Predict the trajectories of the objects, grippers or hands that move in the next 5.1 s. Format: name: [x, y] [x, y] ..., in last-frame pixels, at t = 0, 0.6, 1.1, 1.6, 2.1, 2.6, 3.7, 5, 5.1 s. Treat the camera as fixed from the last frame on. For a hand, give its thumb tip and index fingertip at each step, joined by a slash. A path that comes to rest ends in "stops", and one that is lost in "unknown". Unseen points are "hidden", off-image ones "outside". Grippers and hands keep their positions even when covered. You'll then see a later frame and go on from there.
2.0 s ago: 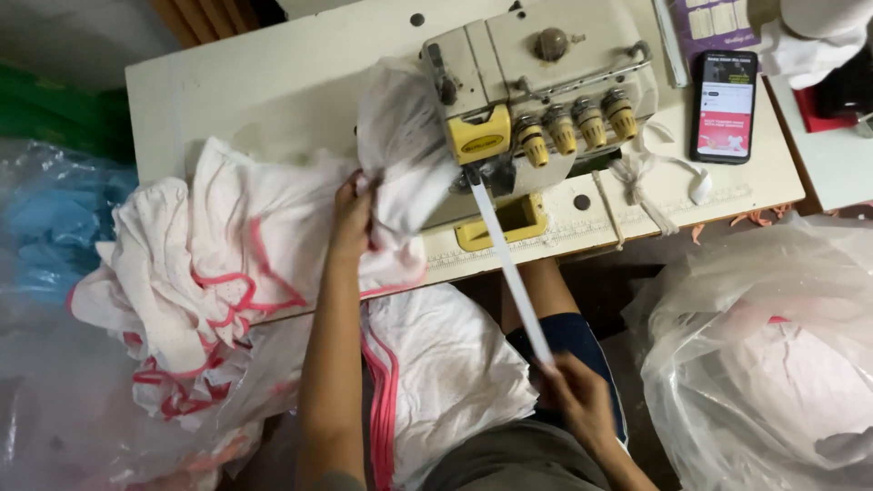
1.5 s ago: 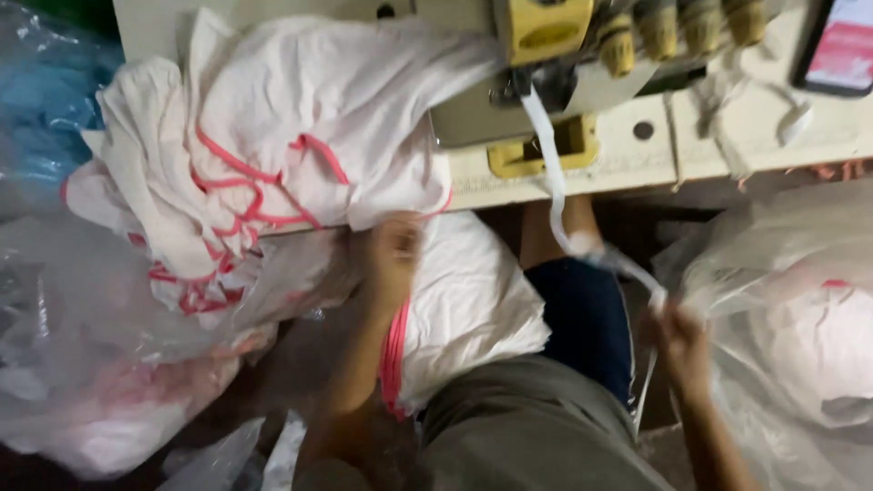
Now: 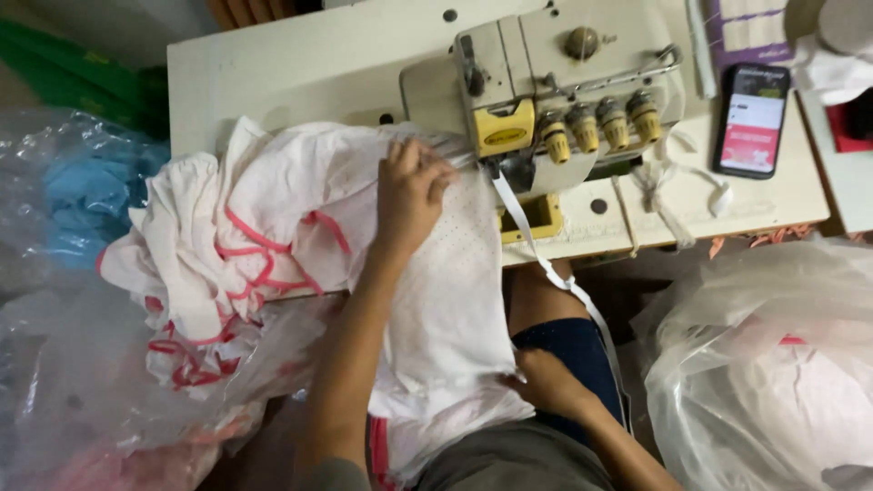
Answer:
white elastic strip: [539, 259] [523, 263] [514, 296] [515, 296] [516, 245] [517, 245] [506, 253] [526, 265] [553, 281]
white garment with pink trim: [443, 286] [455, 309] [447, 285] [442, 285] [420, 236] [423, 211] [424, 237] [409, 169] [360, 164]
left hand: [449, 179]/[443, 182] [493, 215]/[497, 199] [405, 273]/[393, 291] [350, 334]/[348, 345] [307, 239]/[308, 254] [336, 271]/[333, 277] [373, 318]/[373, 330] [367, 186]/[352, 162] [313, 178]/[281, 173]
right hand: [497, 378]/[501, 363] [532, 287]/[521, 291] [527, 382]/[527, 402] [529, 380]/[523, 383] [526, 298]/[518, 280] [524, 291]/[519, 277] [511, 311]/[516, 331] [559, 360]/[550, 365] [602, 400]/[594, 402]

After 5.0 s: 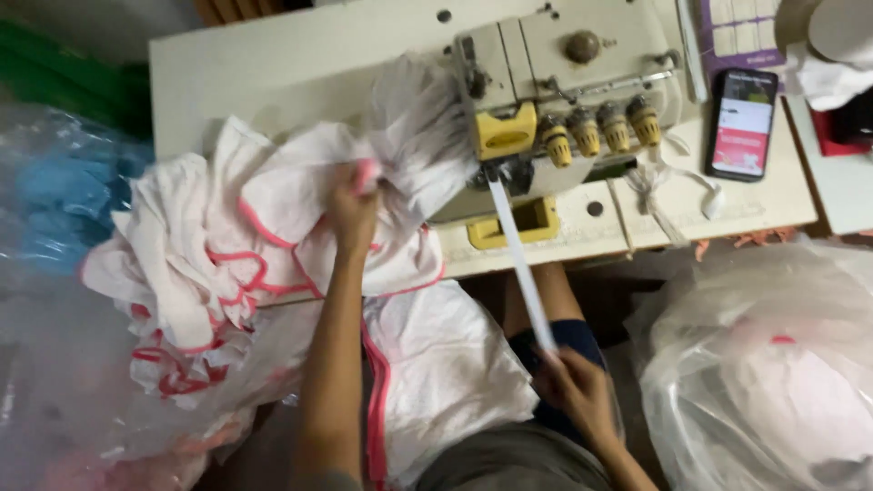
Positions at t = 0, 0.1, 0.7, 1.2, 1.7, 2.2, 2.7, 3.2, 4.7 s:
white elastic strip: [521, 266] [547, 281] [540, 258] [531, 255] [531, 255] [520, 245] [512, 263] [509, 279] [526, 274]
white garment with pink trim: [402, 170] [354, 165] [322, 181] stops
white garment with pink trim: [443, 361] [443, 361] [443, 361] [458, 364] [428, 342] [452, 313] [443, 322] [441, 276] [408, 216]
left hand: [359, 187]/[344, 162] [305, 179]/[272, 174] [405, 282]/[397, 273] [478, 265]/[479, 264] [366, 278]/[360, 269] [455, 192]/[461, 186] [482, 214]/[490, 200] [391, 304]/[356, 311] [270, 252]/[261, 242]
right hand: [555, 360]/[545, 365] [596, 398]/[588, 401] [659, 292]/[656, 319] [582, 343]/[578, 322] [481, 392]/[481, 375] [520, 296]/[529, 290] [518, 313]/[504, 309] [514, 367]/[517, 351] [535, 373]/[522, 378]

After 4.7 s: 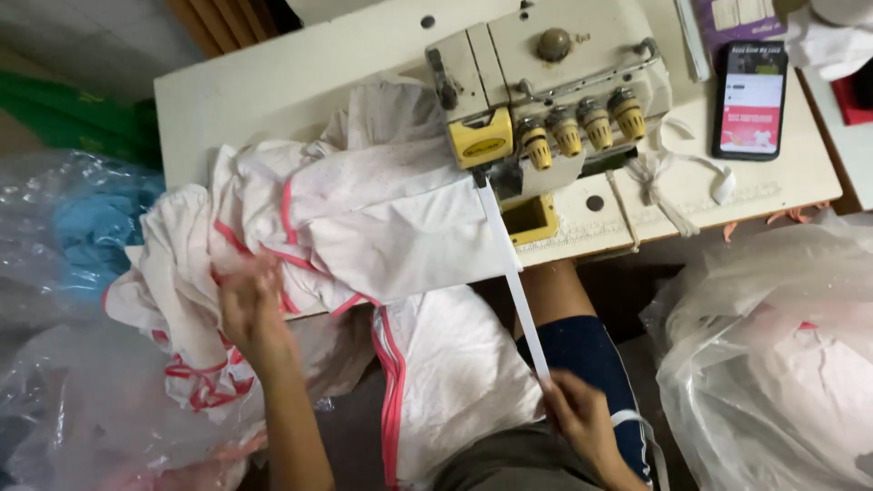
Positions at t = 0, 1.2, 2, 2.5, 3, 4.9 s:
white elastic strip: [516, 280] [496, 238] [549, 290] [545, 284] [510, 319] [539, 245]
white garment with pink trim: [402, 225] [389, 230] [329, 190] [343, 208] stops
left hand: [268, 274]/[260, 264] [303, 254]/[305, 270] [277, 199]/[216, 194] [340, 269]/[342, 249] unknown
right hand: [544, 375]/[532, 381] [506, 272]/[500, 260] [596, 408]/[586, 404] [645, 396]/[647, 423] [632, 346]/[614, 348] outside

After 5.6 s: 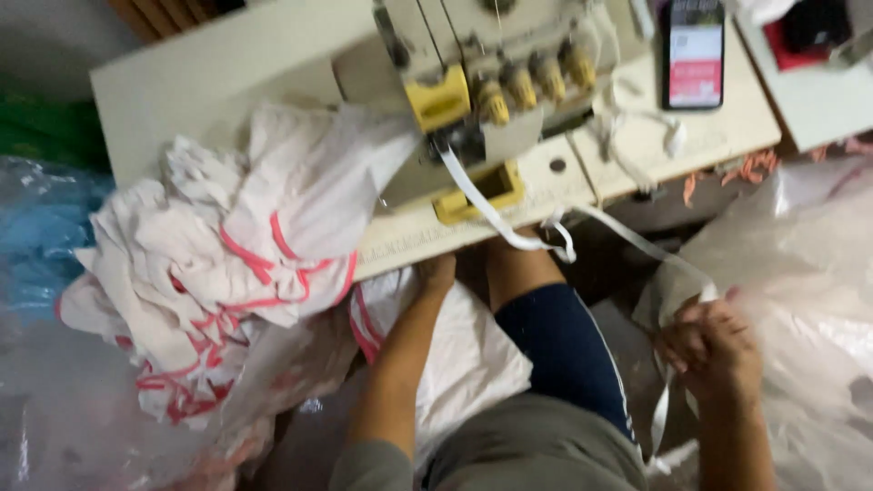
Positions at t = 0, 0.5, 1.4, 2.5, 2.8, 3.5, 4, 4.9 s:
white elastic strip: [552, 232] [503, 217] [489, 212] [470, 233] [483, 249] [458, 191] [490, 245] [467, 208]
white garment with pink trim: [457, 355] [452, 348] [419, 282] [409, 240] [404, 260] [353, 206] [377, 203] [363, 209]
left hand: [464, 259]/[468, 259] [462, 261]/[465, 258] [418, 170]/[419, 160] [369, 296]/[364, 303] [327, 332]/[330, 348] [230, 205]/[231, 211] [349, 304]/[344, 299] [283, 257]/[287, 267]
right hand: [707, 318]/[687, 337] [567, 309]/[573, 286] [485, 236]/[490, 207] [476, 294]/[480, 299] [513, 342]/[502, 343] [463, 214]/[460, 198] [522, 313]/[519, 325] [477, 254]/[466, 241]

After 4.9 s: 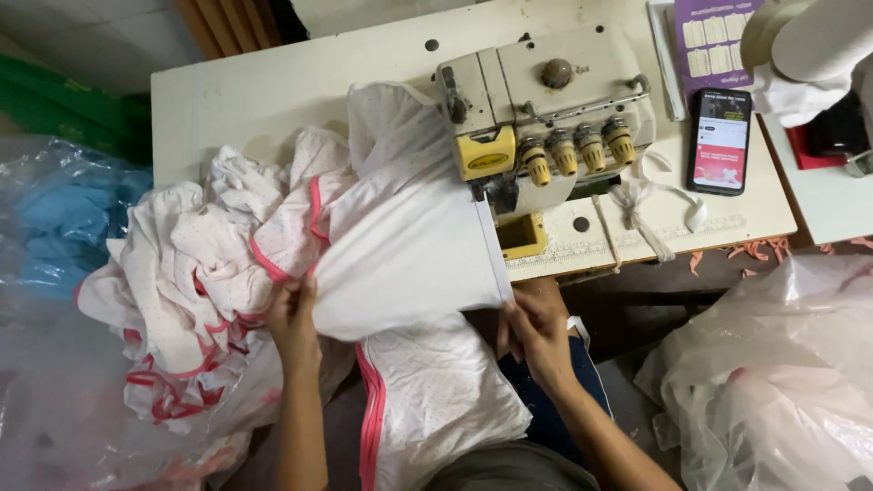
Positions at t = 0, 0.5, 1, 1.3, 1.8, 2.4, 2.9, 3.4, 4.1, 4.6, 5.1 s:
white elastic strip: [495, 255] [487, 247] [535, 289] [543, 289] [506, 267] [519, 274] [494, 279] [496, 288] [498, 279] [485, 247] [492, 257]
white garment with pink trim: [402, 245] [363, 209] [320, 213] stops
white garment with pink trim: [443, 396] [443, 396] [443, 396] [447, 399] [446, 366] [441, 322] [439, 336] [437, 293] [417, 277] [394, 234] [407, 241]
left hand: [312, 278]/[313, 287] [289, 208]/[290, 214] [392, 301]/[397, 293] [445, 320]/[448, 324] [439, 312]/[441, 305] [456, 216]/[455, 214] [469, 231]/[470, 209] [387, 334]/[372, 333] [307, 305]/[309, 316] [263, 211]/[254, 206] [389, 321]/[376, 323]
right hand: [504, 303]/[494, 289] [490, 287]/[487, 283] [613, 396]/[610, 415] [614, 346]/[595, 353] [491, 386]/[496, 369] [500, 279]/[509, 262] [510, 343]/[495, 337] [512, 353]/[512, 345] [514, 346]/[506, 346] [493, 273]/[493, 256] [513, 316]/[514, 330]

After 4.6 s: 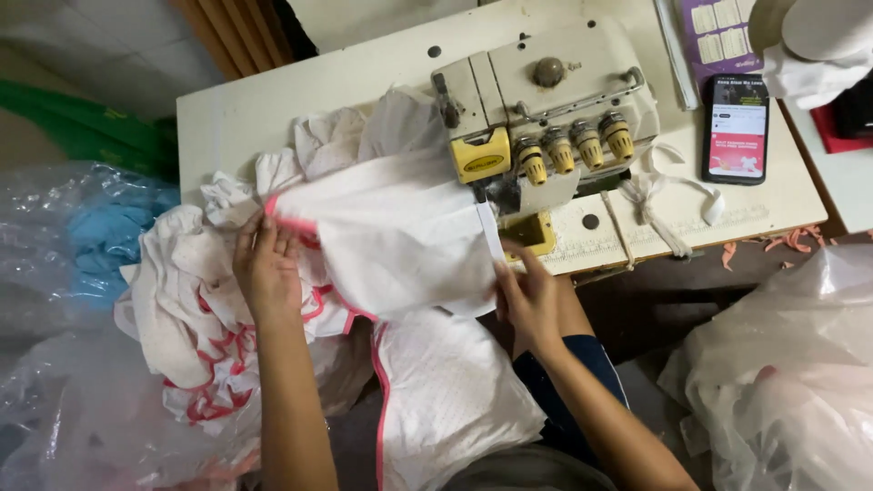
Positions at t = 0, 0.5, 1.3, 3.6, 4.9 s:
white elastic strip: [492, 241] [505, 251] [501, 253] [527, 269] [513, 304]
white garment with pink trim: [396, 232] [416, 239] [397, 248] [318, 215] [318, 215]
white garment with pink trim: [457, 389] [457, 389] [457, 389] [425, 363] [451, 298]
left hand: [272, 215]/[264, 211] [402, 317]/[391, 320] [322, 286]/[324, 301] [362, 287]/[364, 278] [413, 297]/[403, 306]
right hand: [498, 267]/[498, 250] [526, 309]/[528, 324] [512, 301]/[503, 292] [484, 423]/[487, 403] [536, 407]/[529, 417]

